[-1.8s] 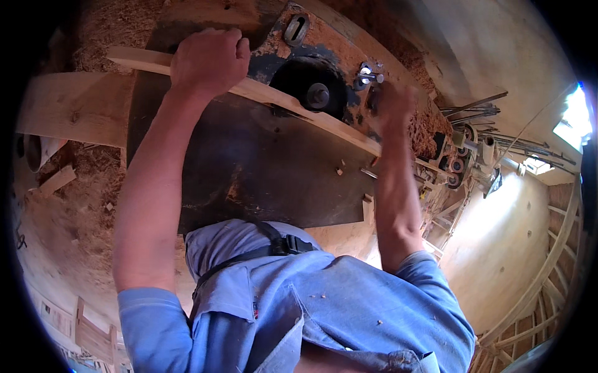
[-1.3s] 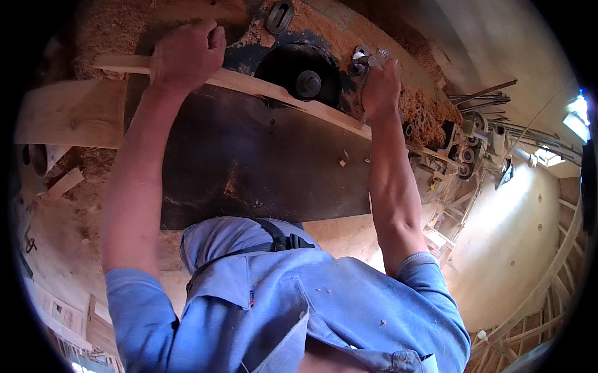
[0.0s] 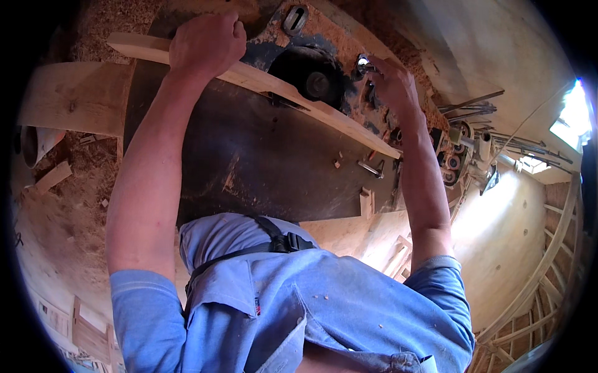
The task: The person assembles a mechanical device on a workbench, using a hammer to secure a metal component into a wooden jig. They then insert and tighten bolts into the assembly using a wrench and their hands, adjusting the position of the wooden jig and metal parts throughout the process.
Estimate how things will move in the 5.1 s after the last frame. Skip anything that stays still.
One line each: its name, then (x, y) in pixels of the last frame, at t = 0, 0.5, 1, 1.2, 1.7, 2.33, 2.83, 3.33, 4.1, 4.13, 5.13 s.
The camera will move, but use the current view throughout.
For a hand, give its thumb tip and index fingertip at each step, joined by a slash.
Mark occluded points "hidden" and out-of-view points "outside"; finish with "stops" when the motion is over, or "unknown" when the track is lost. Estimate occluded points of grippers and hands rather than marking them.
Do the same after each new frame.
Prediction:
steel T-handle bolt: (372, 169) (372, 169) (372, 169) (372, 169) (372, 169) (375, 172) (321, 154) outside (269, 3) (270, 4) (289, 10)
left hand: (239, 24)/(226, 26) (236, 24)/(229, 26) (233, 24)/(226, 26) (235, 24)/(226, 29) (208, 15)/(202, 10) (235, 71)/(231, 56) (289, 197)/(314, 185) outside (286, 1)/outside (288, 1)/outside (281, 13)/(273, 12)
right hand: (373, 72)/(371, 56) (373, 75)/(380, 57) (371, 50)/(369, 52) (395, 89)/(392, 85) (367, 200)/(371, 195) (374, 184)/(375, 181) (287, 210)/(276, 193) (314, 190)/(323, 182) (310, 195)/(320, 184) stops

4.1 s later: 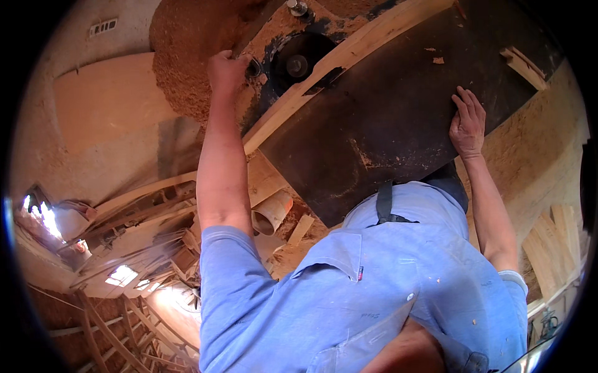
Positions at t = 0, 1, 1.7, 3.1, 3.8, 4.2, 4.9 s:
left hand: (247, 58)/(231, 54) (250, 69)/(250, 74) (247, 76)/(242, 62) (250, 106)/(255, 117) (253, 99)/(259, 107) (247, 55)/(248, 52) (245, 58)/(247, 56)
right hand: (462, 113)/(455, 95) (462, 113)/(456, 96) (462, 107)/(458, 92) (366, 9)/(369, 6) (378, 13)/(377, 3) (439, 103)/(439, 87) (437, 103)/(436, 85)

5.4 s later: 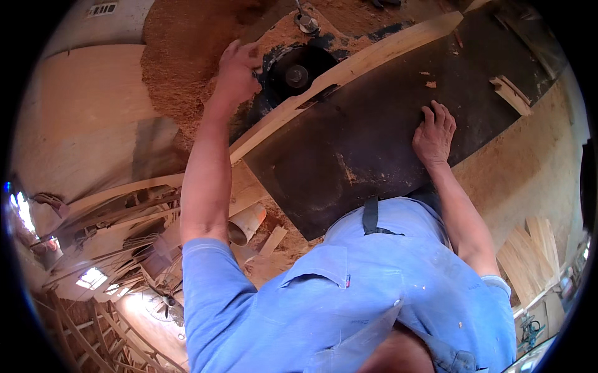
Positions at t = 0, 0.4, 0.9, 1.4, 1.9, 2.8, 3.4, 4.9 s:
steel T-handle bolt: (306, 21) (306, 21) (306, 21) (306, 21) (306, 21) (307, 16) (316, 5) (314, 6)
wooden fence jig with metal bracket: (311, 90) (311, 90) (311, 90) (320, 87) (331, 86) (319, 87) stops
left hand: (252, 77)/(256, 66) (223, 111)/(218, 109) (241, 63)/(244, 54) (238, 118)/(238, 119) (240, 112)/(245, 120) (240, 113)/(246, 120) stops
right hand: (423, 126)/(424, 106) (422, 125)/(424, 106) (425, 121)/(426, 106) (404, 58)/(399, 42) (375, 31)/(388, 34) (331, 27)/(342, 29) outside/(344, 3) outside/(291, 2)

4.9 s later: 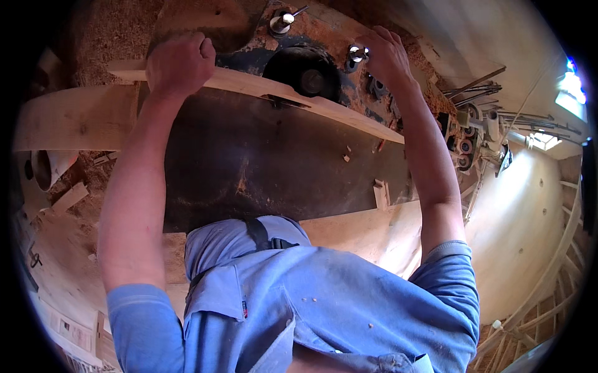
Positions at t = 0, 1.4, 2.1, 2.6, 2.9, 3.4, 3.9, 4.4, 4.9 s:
steel T-handle bolt: (360, 53) (347, 52) (349, 54) (354, 53) stops
left hand: (204, 41)/(196, 50) (200, 39)/(191, 44) (201, 40)/(193, 46) (202, 38)/(194, 45) (202, 41)/(195, 48) (203, 39)/(195, 46) (199, 39)/(191, 46) (196, 43)/(187, 50) (210, 29)/(198, 27)
right hand: (374, 52)/(358, 34) (367, 101)/(367, 101) (362, 49)/(362, 49) (365, 52)/(359, 41) (363, 84)/(354, 79) (364, 52)/(362, 45) (347, 69)/(346, 68) (363, 93)/(364, 96) (358, 99)/(364, 93)

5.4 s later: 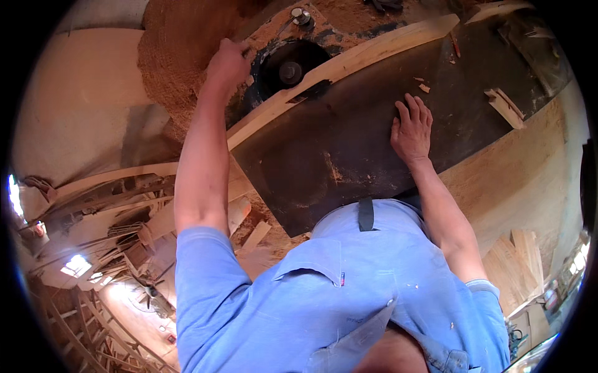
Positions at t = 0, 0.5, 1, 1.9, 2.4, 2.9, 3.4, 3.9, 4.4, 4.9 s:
steel T-handle bolt: (245, 52) (238, 64) (240, 63) (239, 61) (239, 61) (236, 59) (239, 65) stops
wooden fence jig with metal bracket: (304, 85) (304, 85) (304, 85) (304, 85) (304, 85) (304, 85) (307, 87) (317, 89) (315, 92) (314, 94)
left hand: (245, 61)/(245, 54) (230, 73)/(233, 74) (222, 93)/(229, 85) (236, 83)/(249, 73) (242, 67)/(245, 76) (244, 70)/(241, 58) (232, 96)/(232, 96) (235, 94)/(238, 97) (239, 93)/(239, 94) (240, 93)/(241, 95)
right hand: (398, 121)/(399, 103) (400, 122)/(401, 103) (401, 122)/(402, 102) (406, 122)/(404, 104) (323, 35)/(311, 22) outside (366, 24)/(360, 21) (387, 27)/(399, 34) (388, 31)/(394, 35) (390, 32)/(397, 37)

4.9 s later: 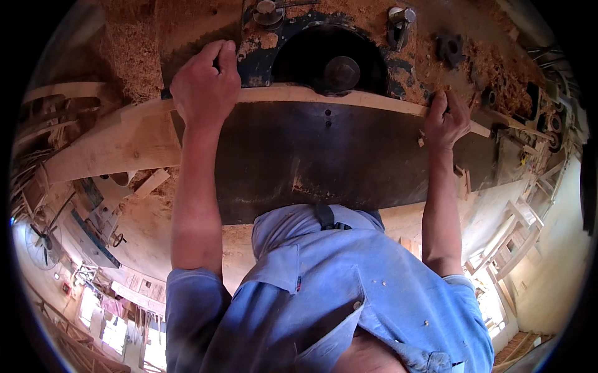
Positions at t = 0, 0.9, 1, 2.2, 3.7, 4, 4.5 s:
steel T-handle bolt: (268, 11) (268, 11) (268, 11) (268, 11) outside (261, 1) (250, 13)
wooden fence jig with metal bracket: (329, 98) (328, 97) (329, 99) (331, 93) (324, 94) (320, 92) (318, 88)
left hand: (230, 45)/(226, 45) (233, 49)/(227, 52) (233, 49)/(226, 52) (349, 75)/(352, 64) outside (291, 7)/outside (254, 36)/(238, 8)
right hand: (441, 92)/(440, 98) (440, 86)/(440, 92) (440, 87)/(440, 93) (442, 88)/(442, 86) (439, 89)/(438, 89) stops

